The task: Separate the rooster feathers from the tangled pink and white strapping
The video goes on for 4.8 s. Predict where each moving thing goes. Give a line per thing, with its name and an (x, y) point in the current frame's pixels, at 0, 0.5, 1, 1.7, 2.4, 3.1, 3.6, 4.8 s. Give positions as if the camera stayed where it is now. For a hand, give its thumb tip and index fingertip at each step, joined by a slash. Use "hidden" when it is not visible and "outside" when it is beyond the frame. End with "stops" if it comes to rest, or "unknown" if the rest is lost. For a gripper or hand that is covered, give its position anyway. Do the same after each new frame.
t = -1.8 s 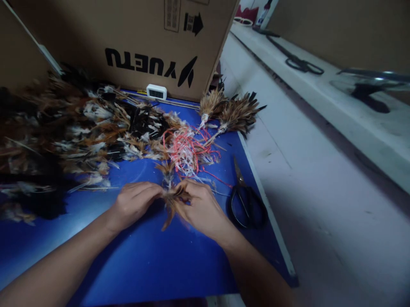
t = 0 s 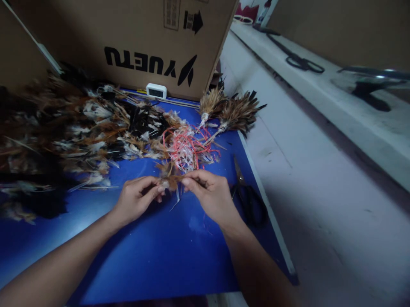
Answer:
bunch of brown rooster feathers: (170, 182) (169, 180) (173, 184) (175, 188) (166, 178) (154, 164) (150, 161) (154, 163)
left hand: (163, 187)/(163, 193) (164, 187)/(163, 193) (164, 188)/(163, 195) (164, 190)/(164, 196) (163, 189)/(163, 196) (156, 179)/(155, 186) (155, 177)/(154, 183) (156, 178)/(155, 183)
right hand: (184, 180)/(181, 182) (177, 183)/(179, 190) (174, 187)/(176, 194) (171, 193)/(172, 195) (213, 164)/(200, 164) (203, 173)/(200, 169) (190, 175)/(190, 181) (205, 170)/(205, 166)

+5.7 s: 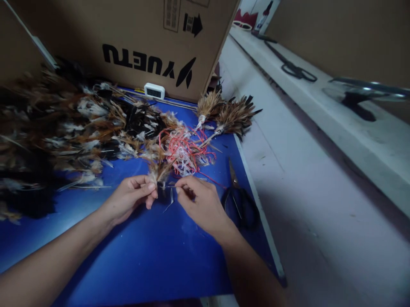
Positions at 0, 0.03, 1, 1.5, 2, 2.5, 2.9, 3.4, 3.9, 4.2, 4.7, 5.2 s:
bunch of brown rooster feathers: (158, 175) (158, 175) (162, 179) (163, 183) (164, 184) (163, 184) (163, 186) (164, 189) (143, 169) (97, 142) (67, 128) (88, 136)
small brown and black feather tuft: (161, 175) (161, 175) (161, 175) (161, 175) (161, 175) (161, 175) (161, 175) (161, 175) (161, 175) (161, 175) (160, 175) (166, 159)
left hand: (158, 186)/(155, 194) (158, 187)/(155, 195) (163, 195)/(158, 202) (163, 198)/(157, 205) (162, 200)/(156, 209) (163, 201)/(156, 210) (162, 203)/(155, 210) (162, 204)/(156, 211) (145, 185)/(141, 192) (108, 163)/(107, 166) (82, 151)/(80, 154) (101, 155)/(98, 159)
right hand: (181, 188)/(176, 191) (180, 189)/(174, 191) (170, 192)/(167, 196) (170, 193)/(166, 199) (171, 194)/(163, 199) (169, 195)/(161, 200) (169, 194)/(160, 199) (176, 184)/(175, 177) (197, 168)/(196, 165) (181, 179)/(176, 178) (162, 189)/(167, 188) (181, 171)/(184, 173)

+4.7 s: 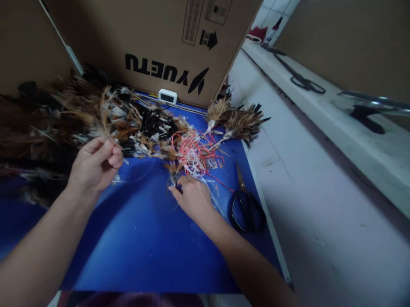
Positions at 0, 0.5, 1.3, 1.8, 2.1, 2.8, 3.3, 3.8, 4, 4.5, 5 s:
bunch of brown rooster feathers: (104, 126) (119, 134) (132, 144) (152, 157) (169, 169) (184, 188) (184, 188) (180, 184) (182, 190) (189, 200) (180, 182)
small brown and black feather tuft: (173, 173) (183, 158) hidden hidden hidden hidden hidden hidden hidden hidden hidden
short white strapping strip: hidden (204, 194) (202, 192) (203, 182) (201, 185) (183, 200) (182, 200) (181, 197) (181, 199) (180, 195) (174, 190)
left hand: (114, 146)/(110, 149) (129, 151)/(124, 155) (140, 161)/(137, 164) (156, 172)/(154, 176) (171, 183)/(168, 190) (183, 196)/(181, 201) (182, 197)/(182, 201) (176, 191)/(172, 200) (174, 196)/(173, 205) (179, 202)/(175, 214) (173, 188)/(171, 196)
right hand: (174, 187)/(178, 186) (195, 170)/(198, 172) (203, 179)/(196, 180) (207, 192)/(205, 195) (201, 189)/(203, 191) (182, 199)/(184, 199) (181, 200)/(184, 207) (189, 203)/(184, 206) (189, 204)/(184, 205) (180, 189)/(182, 191) (179, 195)/(176, 198)

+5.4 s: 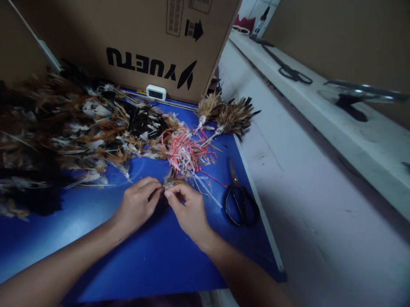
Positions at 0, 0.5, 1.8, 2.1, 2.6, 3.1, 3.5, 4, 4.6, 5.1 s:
bunch of brown rooster feathers: (171, 182) (169, 191) (175, 182) (174, 183) (173, 183) (171, 186) (171, 185) (172, 185) (171, 184) (167, 182)
left hand: (160, 188)/(164, 190) (164, 197)/(170, 200) (165, 188)/(166, 188) (164, 189)/(165, 186) (161, 187)/(162, 191) (164, 191)/(165, 193) (163, 191)/(164, 194) (169, 196)/(162, 195) (169, 198)/(168, 198) (166, 198)/(169, 195)
right hand: (168, 192)/(166, 196) (170, 186)/(170, 191) (170, 186)/(174, 190) (169, 189)/(175, 191) (168, 191)/(174, 191) (167, 194)/(172, 196) (170, 190)/(171, 194) (172, 192)/(171, 193) (176, 195)/(176, 192) (175, 197)/(176, 202)

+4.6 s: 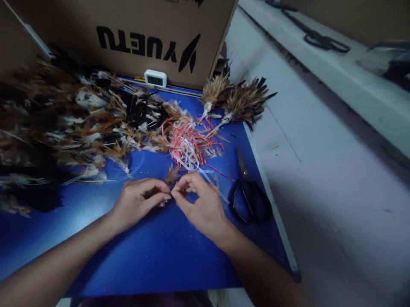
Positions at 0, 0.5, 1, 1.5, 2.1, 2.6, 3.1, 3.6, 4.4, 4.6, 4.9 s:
left hand: (170, 195)/(169, 195) (166, 195)/(169, 192) (163, 194)/(169, 194) (165, 199)/(171, 203) (166, 193)/(163, 195) (167, 192)/(163, 196) (166, 194)/(161, 193) (163, 190)/(162, 191) (159, 189)/(162, 184) (159, 189)/(163, 184) (160, 191)/(160, 181)
right hand: (177, 192)/(176, 189) (176, 195)/(176, 201) (177, 191)/(171, 192) (176, 192)/(167, 195) (174, 196)/(172, 201) (169, 201)/(171, 203) (171, 198)/(166, 198) (173, 190)/(166, 189) (171, 189)/(166, 190) stops

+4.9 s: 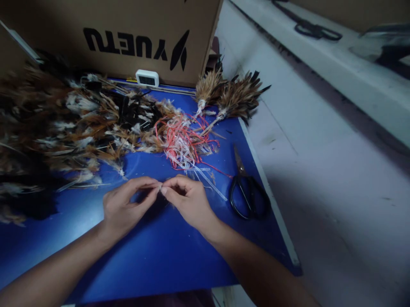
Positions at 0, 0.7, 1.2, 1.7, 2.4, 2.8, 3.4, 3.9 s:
bunch of brown rooster feathers: (164, 188) (165, 192) (163, 192) (164, 188) (164, 176) (149, 160) (146, 154) (22, 169)
left hand: (155, 192)/(155, 182) (159, 188)/(155, 177) (158, 186)/(153, 179) (155, 180)/(151, 174) (151, 177)/(154, 180) (143, 168)/(145, 176) (142, 169)/(143, 172) (24, 193)/(25, 188)
right hand: (164, 189)/(161, 191) (170, 193)/(167, 195) (172, 193)/(168, 198) (164, 194)/(163, 189) (174, 183)/(173, 178) (177, 190)/(174, 189) (167, 200)/(162, 202) (166, 203)/(162, 205)

